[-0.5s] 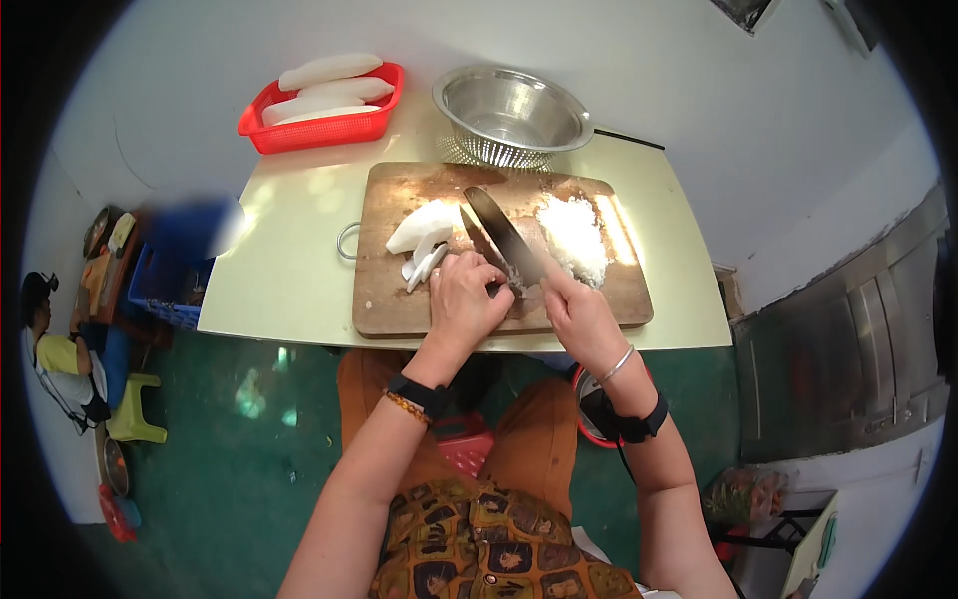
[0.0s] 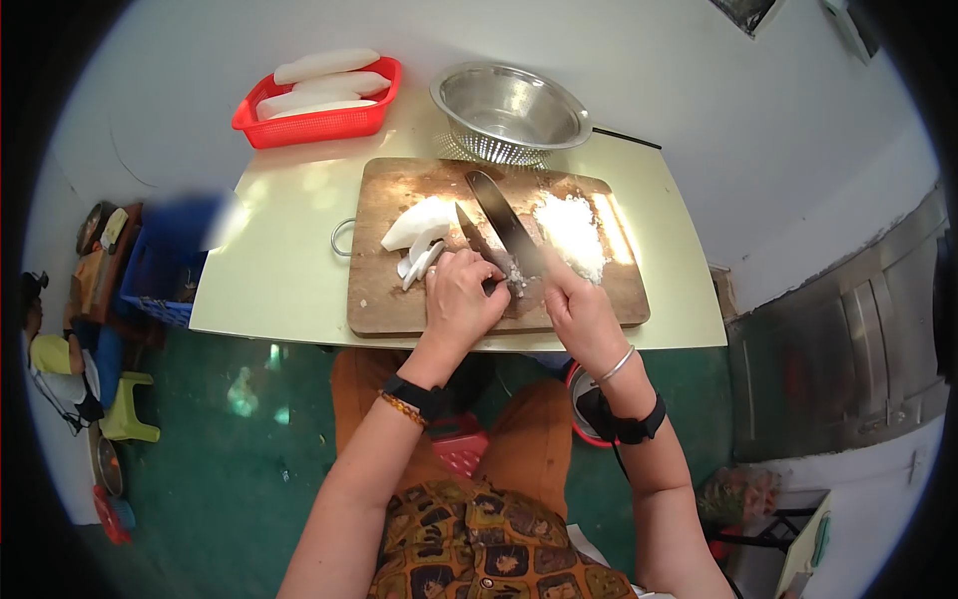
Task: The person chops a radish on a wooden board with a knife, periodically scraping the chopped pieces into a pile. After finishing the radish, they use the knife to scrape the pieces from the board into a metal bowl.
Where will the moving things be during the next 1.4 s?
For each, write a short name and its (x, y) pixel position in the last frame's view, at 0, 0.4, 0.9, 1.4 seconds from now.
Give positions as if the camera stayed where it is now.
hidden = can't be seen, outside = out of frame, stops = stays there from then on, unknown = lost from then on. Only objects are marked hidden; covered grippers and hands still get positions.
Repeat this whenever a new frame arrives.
kitchen knife with dark blade: (506, 225) (505, 232) (493, 235) (488, 234)

